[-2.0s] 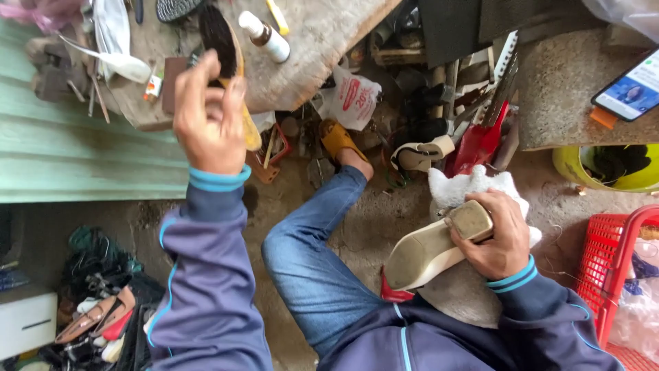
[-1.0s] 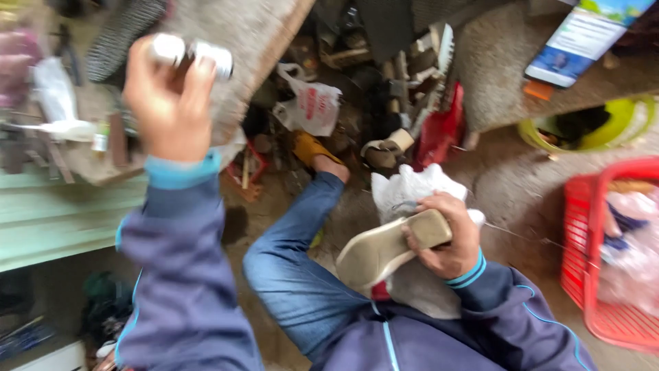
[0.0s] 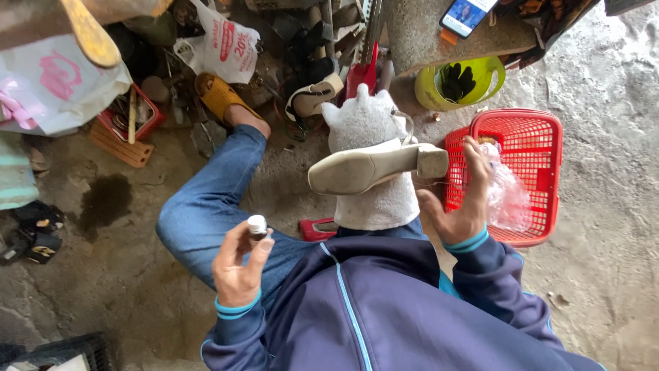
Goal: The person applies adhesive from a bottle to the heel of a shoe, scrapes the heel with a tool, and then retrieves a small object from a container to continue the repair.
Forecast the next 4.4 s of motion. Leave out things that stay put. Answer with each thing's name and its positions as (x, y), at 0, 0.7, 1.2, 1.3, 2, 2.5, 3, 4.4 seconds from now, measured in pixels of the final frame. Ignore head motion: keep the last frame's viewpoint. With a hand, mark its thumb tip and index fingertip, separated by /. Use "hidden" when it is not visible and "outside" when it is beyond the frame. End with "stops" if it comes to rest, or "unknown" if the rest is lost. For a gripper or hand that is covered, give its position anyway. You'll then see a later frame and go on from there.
small brown bottle with white label: (257, 234) (322, 252) (314, 258) (314, 263) hidden hidden hidden (320, 292)
white bottle cap: (256, 224) (337, 246) (335, 248) (345, 247) (338, 250) (333, 245) (331, 245) (368, 255)
left hand: (268, 241)/(256, 224) (333, 259)/(330, 232) (315, 260)/(326, 245) (305, 261)/(324, 255) outside outside (307, 349)/(340, 363) (313, 317)/(327, 273)
right hand: (422, 191)/(468, 147) (329, 251)/(338, 240) (347, 262)/(331, 261) (356, 256)/(338, 258) (336, 258)/(333, 238) (332, 255)/(330, 237) (331, 253)/(326, 239) (372, 269)/(368, 242)

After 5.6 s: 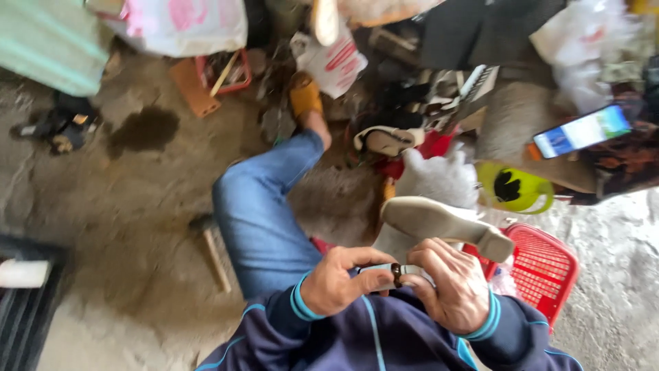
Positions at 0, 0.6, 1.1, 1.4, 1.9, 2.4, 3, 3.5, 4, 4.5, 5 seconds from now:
cream block-heeled shoe: (445, 225) (445, 225) (445, 225) (445, 225) (445, 225) (445, 225) (419, 213) (421, 205) (417, 203) (418, 200) (427, 218)
yellow-handled scraping knife: hidden outside outside outside (376, 216) (352, 248) hidden hidden hidden hidden hidden
left hand: (391, 277)/(396, 267) (275, 210)/(246, 190) (266, 194)/(255, 173) (268, 196)/(267, 179) (374, 250)/(375, 216) (359, 245)/(373, 233) (433, 221)/(448, 209) (445, 210)/(462, 199) (448, 203)/(465, 188) (440, 208)/(460, 191) (431, 183)/(439, 163)
right hand: (406, 278)/(410, 266) outside outside outside (391, 239)/(409, 250) (478, 268)/(514, 237) (444, 212)/(457, 191) (453, 212)/(463, 189) (445, 209)/(458, 189) (441, 206)/(463, 185) (477, 214)/(473, 193)

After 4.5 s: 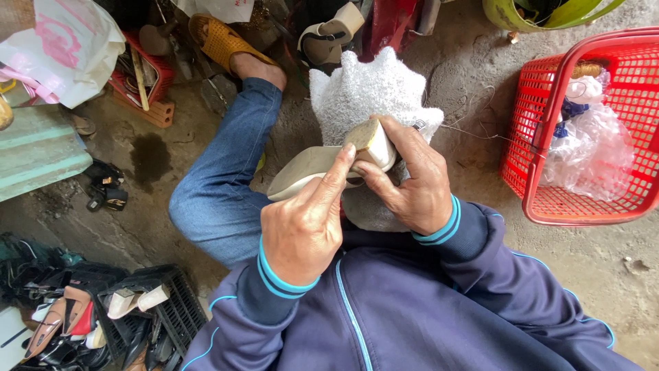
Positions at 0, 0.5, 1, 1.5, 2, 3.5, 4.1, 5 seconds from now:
cream block-heeled shoe: (329, 165) (348, 184) (417, 260) (387, 250) (385, 241) (346, 234) (340, 213) (297, 178)
left hand: (339, 182)/(355, 147) (266, 197)/(265, 160) (336, 209)/(341, 179) (336, 193)/(341, 166) (342, 195)/(341, 168) (325, 211)/(340, 185) (323, 207)/(337, 184) (324, 189)/(322, 166)
right hand: (358, 163)/(378, 113) (405, 156)/(402, 114) (378, 144)/(339, 176) (373, 146)/(338, 153) (378, 137)/(348, 138) (369, 160)/(353, 135) (360, 168)/(351, 134) (357, 163)/(371, 123)

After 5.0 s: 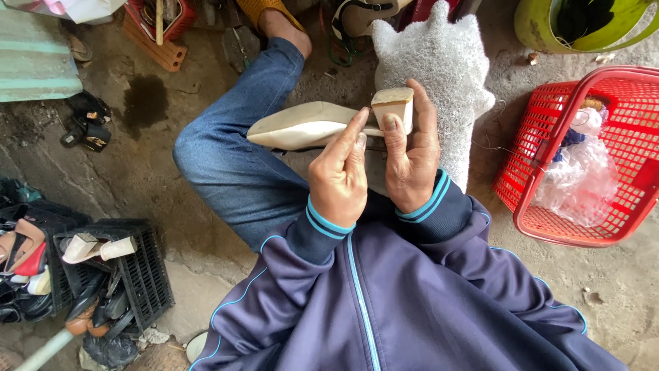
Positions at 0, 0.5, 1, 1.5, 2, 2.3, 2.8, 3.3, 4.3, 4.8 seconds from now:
cream block-heeled shoe: (329, 124) (341, 131) (372, 129) (371, 125) (370, 125) (373, 127) (372, 127) (394, 129) (372, 132) (394, 137)
left hand: (360, 135)/(366, 107) (361, 155)/(374, 131) (366, 153)/(399, 121) (367, 145)/(396, 116) (382, 142)/(406, 108) (372, 151)/(394, 125) (372, 152)/(386, 130) (379, 138)/(392, 97) (380, 142)/(411, 110) (390, 138)/(414, 111)
right hand: (397, 117)/(419, 80) (393, 136)/(419, 100) (417, 135)/(442, 102) (414, 132)/(441, 97) (422, 130)/(451, 97) (415, 135)/(448, 98) (410, 132)/(437, 93) (416, 133)/(430, 100) (418, 134)/(442, 98) (411, 144)/(439, 96)

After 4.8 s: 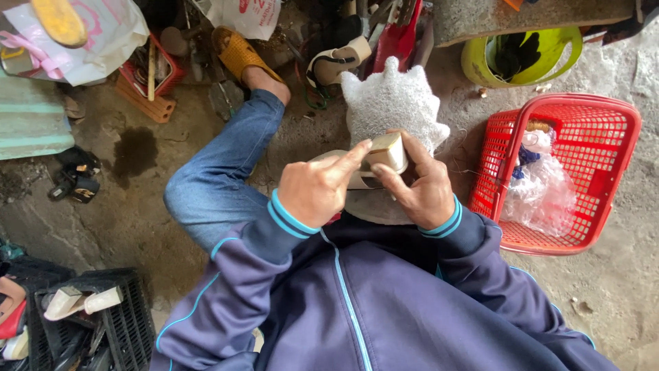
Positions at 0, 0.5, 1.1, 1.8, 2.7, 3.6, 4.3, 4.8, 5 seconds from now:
cream block-heeled shoe: (360, 165) (370, 167) (372, 169) (374, 169) (358, 148) (343, 151) (350, 135) (347, 124) (347, 122)
left hand: (356, 165)/(373, 142) (367, 168)/(380, 143) (363, 171)/(381, 142) (368, 169)/(385, 145) (333, 218)/(352, 190) (323, 207)/(331, 173) (350, 187)/(364, 160) (348, 171)/(357, 142) (348, 168)/(354, 140)
right hand: (376, 169)/(394, 128) (381, 165)/(393, 131) (382, 169)/(392, 132) (381, 171)/(390, 133) (357, 180)/(382, 139) (333, 184)/(354, 152) (349, 167)/(367, 124) (346, 150)/(358, 129) (344, 146)/(357, 127)

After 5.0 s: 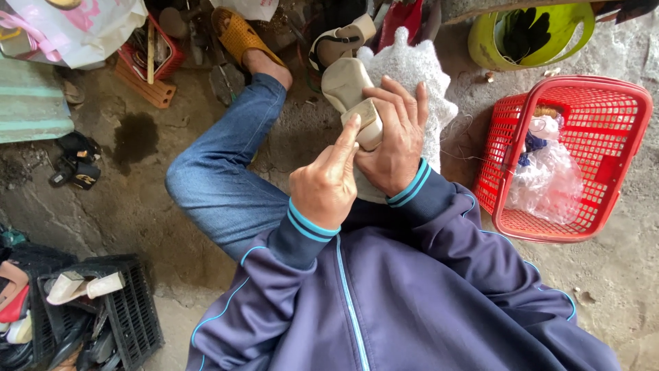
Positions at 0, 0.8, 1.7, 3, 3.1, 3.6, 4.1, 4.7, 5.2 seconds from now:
cream block-heeled shoe: (352, 100) (354, 98) (363, 105) (325, 169) (328, 168) (335, 167) (371, 153) (484, 91) (478, 73)
yellow-handled scraping knife: hidden hidden hidden (262, 226) (265, 226) (270, 224) (321, 195) (358, 154) (381, 128)
left hand: (353, 146)/(359, 116) (353, 142)/(358, 111) (287, 184)/(304, 161) (291, 226)/(257, 167) (294, 227)/(257, 167) (307, 233)/(273, 173) (396, 207)/(339, 172) (359, 160)/(379, 135) (373, 139)/(390, 107)
right hand: (348, 125)/(362, 105) (350, 123)/(363, 103) (376, 130)/(395, 101) outside outside outside/(363, 369) (355, 202)/(421, 134) (447, 102)/(438, 102) (435, 86)/(451, 76)

